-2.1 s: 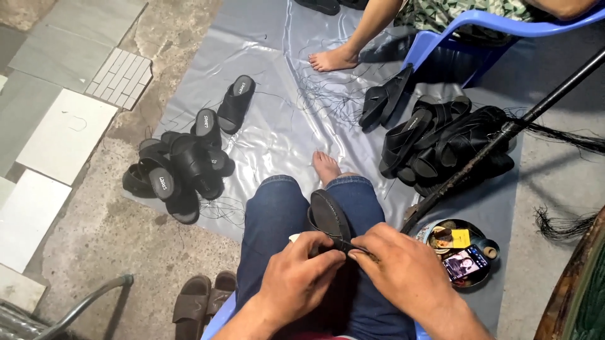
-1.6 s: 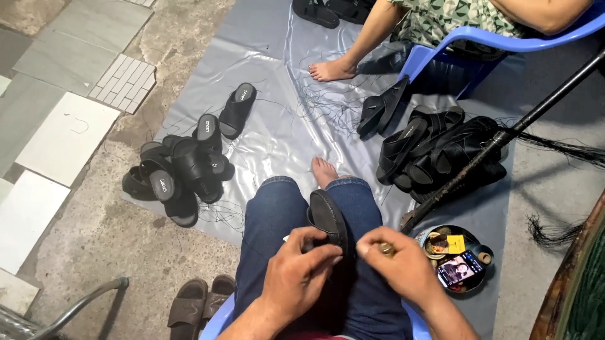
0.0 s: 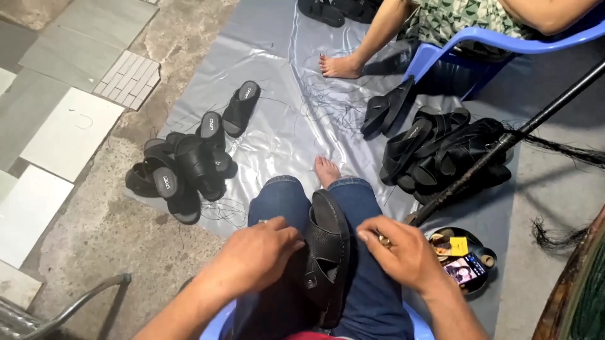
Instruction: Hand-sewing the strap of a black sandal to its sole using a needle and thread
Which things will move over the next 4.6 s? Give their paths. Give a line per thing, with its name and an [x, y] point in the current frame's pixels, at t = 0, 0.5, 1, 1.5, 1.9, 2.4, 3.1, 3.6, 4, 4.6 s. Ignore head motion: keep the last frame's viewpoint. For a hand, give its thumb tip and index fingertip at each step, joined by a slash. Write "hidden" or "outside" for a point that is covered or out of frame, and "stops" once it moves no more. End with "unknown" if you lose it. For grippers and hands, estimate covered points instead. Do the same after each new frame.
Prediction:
brass-handled sewing awl: [384, 241] [375, 243] [373, 244] [366, 241] [353, 245] [354, 245] [351, 241] [347, 240] stops
black sewing thread: hidden [345, 232] [329, 231] hidden hidden hidden [269, 260] [269, 260] [285, 250] [314, 233]
left hand: [297, 245]/[291, 244] [318, 275]/[322, 228] [296, 239]/[324, 233] [320, 265]/[314, 236] [325, 262]/[316, 240] [328, 260]/[317, 241] [347, 258]/[330, 239] [341, 255]/[330, 239] [235, 221]/[220, 218] [291, 241]/[295, 230]
right hand: [365, 237]/[360, 231] [356, 240]/[349, 231] [351, 243]/[348, 239] [370, 256]/[351, 230] [371, 254]/[347, 244] [375, 251]/[348, 243] [367, 253]/[355, 238] [352, 241]/[359, 239] [349, 250]/[350, 241] [348, 255]/[345, 237]

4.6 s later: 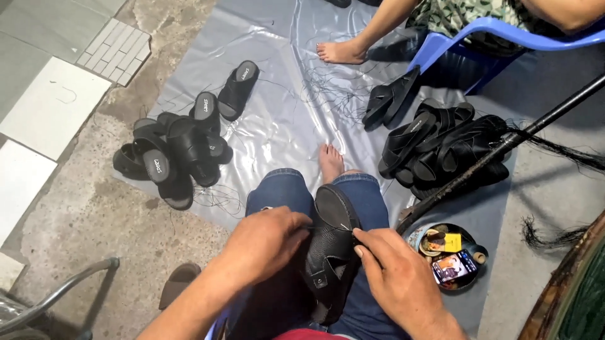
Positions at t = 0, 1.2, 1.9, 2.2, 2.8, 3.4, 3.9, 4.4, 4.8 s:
black cross-strap sandal: [331, 253] [338, 250] [337, 249] [339, 251] [351, 254] [340, 247] [328, 252] stops
brass-handled sewing awl: [357, 236] [361, 237] [381, 233] [401, 235] [395, 233] [554, 211] [390, 246] stops
black sewing thread: [323, 228] [340, 224] [356, 227] [358, 226] [360, 225] [356, 232] [353, 237] [354, 236] [341, 228]
left hand: [301, 236]/[304, 224] [328, 225]/[326, 206] [322, 232]/[349, 216] [350, 242]/[355, 208] [345, 249]/[354, 239] [332, 245]/[341, 236] [296, 245]/[290, 246] [329, 271]/[323, 221] [319, 241]/[340, 229]
right hand: [361, 253]/[357, 234] [361, 252]/[356, 233] [402, 251]/[378, 223] [414, 252]/[388, 221] [378, 228]/[385, 230] [586, 167]/[590, 166] [370, 245]/[364, 238] [371, 244]/[364, 239] [366, 240]/[361, 233]

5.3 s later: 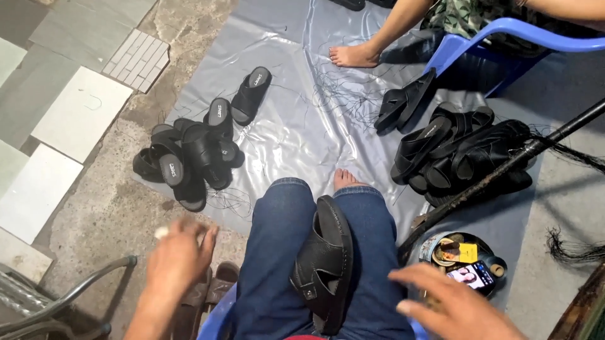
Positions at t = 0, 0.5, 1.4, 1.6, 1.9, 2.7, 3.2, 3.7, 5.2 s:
black cross-strap sandal: [324, 264] [334, 258] [336, 261] [336, 260] [336, 260] [340, 251] [339, 248] [337, 248] [330, 254]
brass-handled sewing awl: [427, 297] [384, 260] [363, 251] [362, 250] [363, 249] [373, 253] [368, 254] [367, 252] [352, 238]
left hand: [215, 233]/[202, 233] [341, 273]/[332, 221] [340, 275]/[338, 228] [341, 273]/[339, 229] [342, 272]/[340, 227] [351, 269]/[340, 225] [349, 268]/[341, 228] [349, 267]/[340, 226] [311, 249]/[316, 252]
right hand: [401, 302]/[389, 277] [400, 276]/[372, 254] [386, 260]/[356, 251] [388, 259]/[356, 249] [390, 257]/[358, 248] [381, 260]/[360, 247] [381, 261]/[358, 248] [377, 261]/[357, 246] [363, 249]/[357, 239]

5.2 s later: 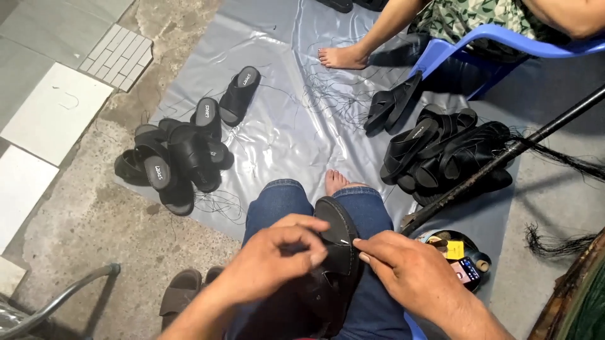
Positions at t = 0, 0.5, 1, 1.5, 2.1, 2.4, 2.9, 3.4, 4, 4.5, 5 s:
black cross-strap sandal: [336, 264] [338, 261] [340, 266] [340, 264] [345, 261] [345, 261] [338, 262] [334, 266] [326, 260] [325, 257] [338, 242]
brass-handled sewing awl: [355, 246] [358, 250] [364, 249] [403, 244] [393, 254] [381, 253] [442, 230] [382, 231] [379, 238] [365, 293] [366, 269]
black sewing thread: [321, 241] [336, 242] hidden hidden [359, 242] [355, 245] [354, 239] [353, 232] [331, 231] hidden hidden
left hand: [316, 261]/[320, 263] [329, 245]/[320, 229] [325, 258]/[353, 239] [340, 248]/[349, 227] [341, 264]/[347, 253] [340, 269]/[348, 257] [318, 250]/[319, 227] [270, 234]/[288, 251] [312, 246]/[334, 233] [224, 233]/[220, 216] [321, 275]/[306, 225]
right hand: [367, 258]/[360, 247] [363, 262]/[355, 248] [368, 261]/[358, 244] [417, 262]/[389, 233] [376, 248]/[375, 247] [367, 259]/[366, 255] [419, 221]/[428, 188] [361, 233]/[359, 236] [355, 241]/[353, 239] [319, 314]/[357, 256] [338, 279]/[374, 231]

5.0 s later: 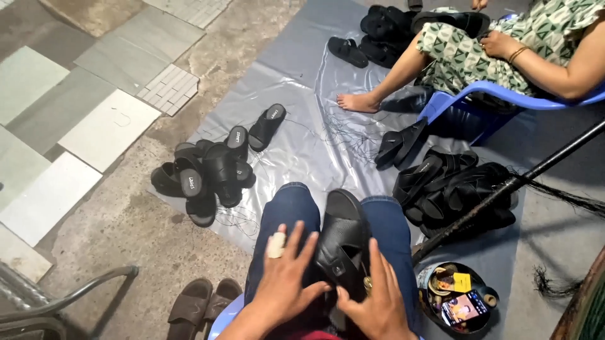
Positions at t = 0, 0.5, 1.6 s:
black cross-strap sandal: [342, 253] [319, 209] [215, 229]
brass-handled sewing awl: [369, 281] [383, 209] [322, 201]
left hand: [326, 287]/[314, 236] [306, 250]/[271, 175] [206, 298]/[132, 196]
right hand: [343, 293]/[375, 244] [363, 228]/[360, 170] [293, 225]/[280, 157]

